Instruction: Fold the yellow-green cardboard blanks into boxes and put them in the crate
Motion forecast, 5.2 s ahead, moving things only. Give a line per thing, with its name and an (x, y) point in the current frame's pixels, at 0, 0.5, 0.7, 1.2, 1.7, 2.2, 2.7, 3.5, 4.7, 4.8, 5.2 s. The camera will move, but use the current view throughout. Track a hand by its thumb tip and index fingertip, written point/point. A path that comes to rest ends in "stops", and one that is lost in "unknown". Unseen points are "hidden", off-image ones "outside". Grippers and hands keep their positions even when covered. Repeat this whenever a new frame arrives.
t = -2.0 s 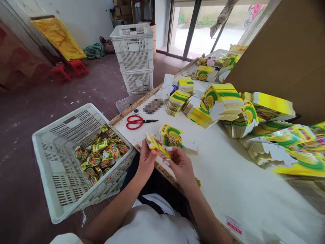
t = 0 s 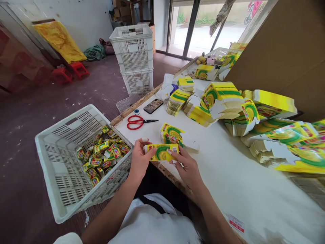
yellow-green cardboard box blank: (162, 152) (164, 153) (163, 154) (164, 153) (164, 153) (166, 152) (167, 152) (169, 152) (121, 140) hidden hidden
yellow-green cardboard box blank: hidden hidden hidden hidden hidden hidden hidden hidden (173, 132) (172, 133) (163, 138)
left hand: (158, 148)/(148, 142) (159, 149)/(152, 143) (159, 149)/(152, 142) (161, 148)/(152, 140) (162, 148)/(153, 140) (164, 149)/(157, 142) (163, 149)/(154, 139) (167, 150)/(159, 142) (112, 138)/(108, 136) (103, 142)/(95, 140) (151, 147)/(148, 141)
right hand: (174, 160)/(165, 149) (175, 160)/(168, 155) (173, 160)/(167, 156) (175, 159)/(167, 151) (176, 163)/(168, 153) (174, 159)/(172, 152) (179, 159)/(171, 152) (178, 158)/(180, 145) (181, 141)/(180, 137) (181, 141)/(179, 136) (173, 148)/(176, 141)

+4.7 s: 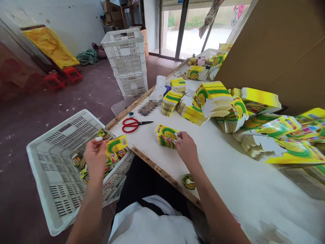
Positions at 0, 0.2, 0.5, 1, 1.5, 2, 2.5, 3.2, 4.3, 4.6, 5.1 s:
yellow-green cardboard box blank: (169, 134) (168, 135) (158, 140) (152, 150) (159, 156) (164, 153) (161, 156) (157, 153) (159, 153) (161, 152) (119, 147)
left hand: (107, 143)/(103, 141) (98, 147)/(91, 146) (146, 149)/(143, 143) (144, 146)/(148, 146) (161, 166)/(154, 142) (167, 166)/(159, 146) (162, 165)/(163, 151) (154, 151)/(143, 144) (155, 149)/(147, 143) (156, 150)/(149, 145) (113, 145)/(106, 142)
right hand: (176, 142)/(175, 138) (177, 142)/(175, 136) (168, 150)/(171, 142) (155, 160)/(158, 155) (168, 159)/(159, 160) (168, 157)/(163, 150) (160, 161)/(158, 145) (170, 158)/(161, 151) (170, 158)/(163, 151) (169, 153)/(168, 145) (177, 144)/(175, 137)

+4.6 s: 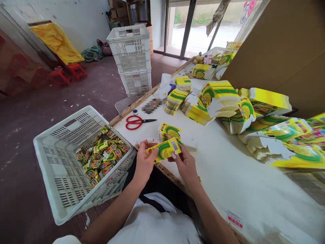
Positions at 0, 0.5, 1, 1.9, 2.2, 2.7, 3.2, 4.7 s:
yellow-green cardboard box blank: (164, 150) (122, 143) hidden hidden hidden hidden hidden hidden
yellow-green cardboard box blank: hidden (172, 132) (170, 132) (151, 149) (160, 152) (163, 151) (164, 148) (160, 156)
left hand: (160, 147)/(152, 142) (116, 141)/(109, 137) (144, 147)/(139, 141) unknown
right hand: (172, 151)/(171, 143) (180, 142)/(178, 135) (181, 142)/(177, 132) (154, 161)/(157, 151) (165, 150)/(161, 148) (161, 157)/(161, 151) (164, 154)/(159, 149) (166, 156)/(165, 165)

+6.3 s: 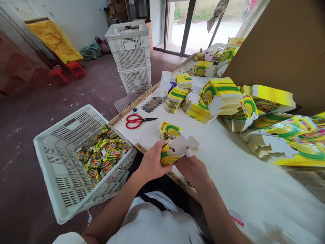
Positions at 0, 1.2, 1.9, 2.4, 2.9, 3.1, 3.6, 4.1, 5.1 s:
yellow-green cardboard box blank: (173, 152) (171, 155) (170, 155) (169, 154) (170, 155) (170, 155) (169, 154) (169, 153) (167, 149)
left hand: (172, 164)/(168, 144) (171, 166)/(170, 145) (170, 165)/(167, 146) (171, 164)/(165, 144) (171, 165)/(166, 145) (171, 165)/(167, 145) (169, 165)/(163, 143) (167, 162)/(163, 146) (163, 148)/(154, 142)
right hand: (181, 148)/(167, 147) (178, 150)/(168, 148) (175, 151)/(170, 149) (175, 154)/(169, 149) (179, 151)/(170, 152) (176, 151)/(169, 152) (172, 156)/(165, 145) (176, 155)/(172, 142) (175, 155)/(170, 149)

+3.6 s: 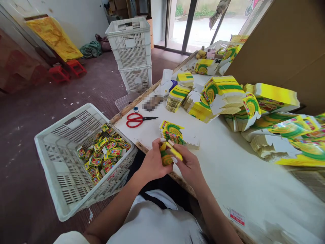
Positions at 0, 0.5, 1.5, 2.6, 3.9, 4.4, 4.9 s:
yellow-green cardboard box blank: hidden hidden hidden hidden (172, 129) (152, 142) (149, 149)
left hand: (170, 164)/(164, 142) (168, 161)/(164, 145) (164, 147)/(154, 141) (164, 149)/(154, 141) (150, 149)/(148, 145) (152, 141)/(156, 139) (143, 135)/(150, 140)
right hand: (173, 155)/(166, 144) (177, 154)/(173, 141) (176, 154)/(171, 148) (173, 152)/(178, 143) (180, 139)/(178, 129) (164, 152)/(166, 140) (153, 164)/(155, 153)

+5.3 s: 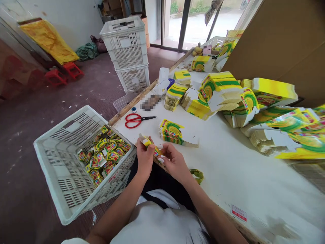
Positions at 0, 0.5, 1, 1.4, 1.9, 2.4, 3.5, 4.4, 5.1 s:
yellow-green cardboard box blank: (152, 149) (157, 151) (160, 145) (171, 147) (173, 157) (170, 156) (168, 150) hidden hidden
yellow-green cardboard box blank: (173, 129) (173, 129) (173, 129) (173, 129) (173, 129) (173, 129) (173, 129) (173, 127) (147, 145)
left hand: (154, 141)/(150, 140) (152, 139)/(154, 142) (165, 158)/(153, 131) (174, 161)/(165, 144) (178, 164)/(170, 145) (173, 164)/(165, 143) (170, 159)/(164, 144) (154, 151)/(150, 143) (142, 143)/(155, 139)
right hand: (159, 157)/(158, 151) (166, 152)/(161, 151) (170, 149)/(160, 150) (176, 143)/(178, 131) (177, 143)/(165, 142) (167, 155)/(161, 142) (171, 157)/(168, 142) (179, 137)/(180, 127) (154, 158)/(162, 150)

